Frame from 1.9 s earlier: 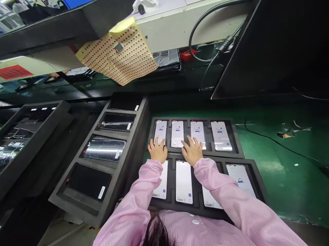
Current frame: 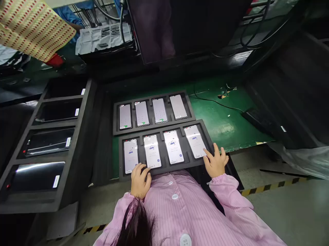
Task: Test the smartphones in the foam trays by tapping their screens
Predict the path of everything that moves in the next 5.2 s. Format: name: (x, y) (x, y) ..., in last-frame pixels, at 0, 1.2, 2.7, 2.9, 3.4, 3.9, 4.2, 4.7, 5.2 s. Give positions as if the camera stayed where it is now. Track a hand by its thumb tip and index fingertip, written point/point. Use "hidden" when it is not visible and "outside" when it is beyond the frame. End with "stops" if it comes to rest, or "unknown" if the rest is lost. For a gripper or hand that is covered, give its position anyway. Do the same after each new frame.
left hand: (147, 174)/(150, 170) (134, 177)/(137, 170) (124, 165)/(117, 160) (130, 167)/(125, 159) (142, 168)/(141, 160) (139, 167)/(138, 159) (133, 167)/(131, 159) (123, 167)/(118, 161) (123, 166)/(118, 160)
right hand: (205, 156)/(203, 151) (183, 163)/(181, 158) (200, 152)/(208, 143) (184, 162)/(183, 153) (179, 163)/(178, 158) (179, 163)/(178, 158) (176, 162)/(175, 156) (181, 163)/(179, 158) (178, 163)/(177, 158)

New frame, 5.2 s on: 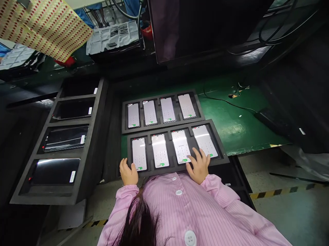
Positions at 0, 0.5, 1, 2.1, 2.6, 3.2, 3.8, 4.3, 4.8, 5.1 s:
right hand: (187, 163)/(185, 158) (197, 162)/(195, 157) (213, 156)/(211, 151) (212, 155)/(210, 150) (212, 157)/(210, 151) (215, 154)/(219, 147) (185, 142)/(184, 137) (188, 117)/(186, 114) (190, 117)/(188, 113) (189, 114)/(187, 110)

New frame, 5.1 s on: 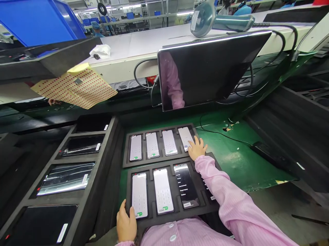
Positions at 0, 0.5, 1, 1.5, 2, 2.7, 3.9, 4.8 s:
left hand: (130, 208)/(124, 200) (129, 207)/(124, 200) (129, 207)/(124, 200) (129, 207)/(124, 200) (129, 208)/(125, 201) (129, 208)/(125, 201) (129, 208)/(125, 201) (128, 201)/(126, 194)
right hand: (191, 147)/(189, 142) (189, 149)/(186, 145) (190, 150)/(187, 147) (190, 151)/(186, 147) (172, 156)/(168, 151) (175, 152)/(174, 150) (172, 154)/(171, 150) (151, 161)/(149, 155)

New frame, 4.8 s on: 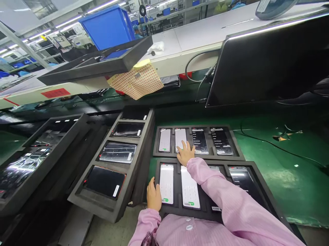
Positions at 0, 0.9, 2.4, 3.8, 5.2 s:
right hand: (179, 154)/(177, 148) (181, 151)/(181, 147) (169, 154)/(167, 150) (163, 151)/(162, 147) (179, 155)/(176, 151)

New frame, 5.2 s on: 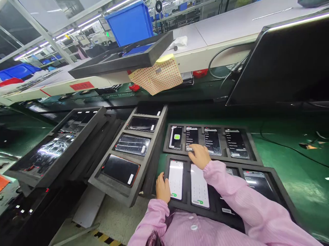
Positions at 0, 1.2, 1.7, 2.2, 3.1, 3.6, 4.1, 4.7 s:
right hand: (190, 153)/(187, 148) (207, 151)/(205, 148) (184, 149)/(182, 146) (197, 148)/(195, 144) (235, 145)/(233, 142) (232, 143)/(229, 139) (214, 141)/(210, 137) (192, 140)/(188, 137)

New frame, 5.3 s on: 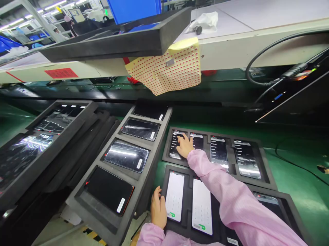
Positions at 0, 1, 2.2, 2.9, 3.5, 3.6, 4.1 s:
left hand: (160, 197)/(159, 188) (161, 191)/(160, 183) (157, 199)/(159, 194) (155, 201)/(158, 195) (156, 201)/(159, 195) stops
right hand: (180, 148)/(177, 144) outside (209, 235)/(210, 224) (207, 234)/(204, 226) (199, 235)/(197, 224) (196, 235)/(194, 225) (177, 224)/(177, 213)

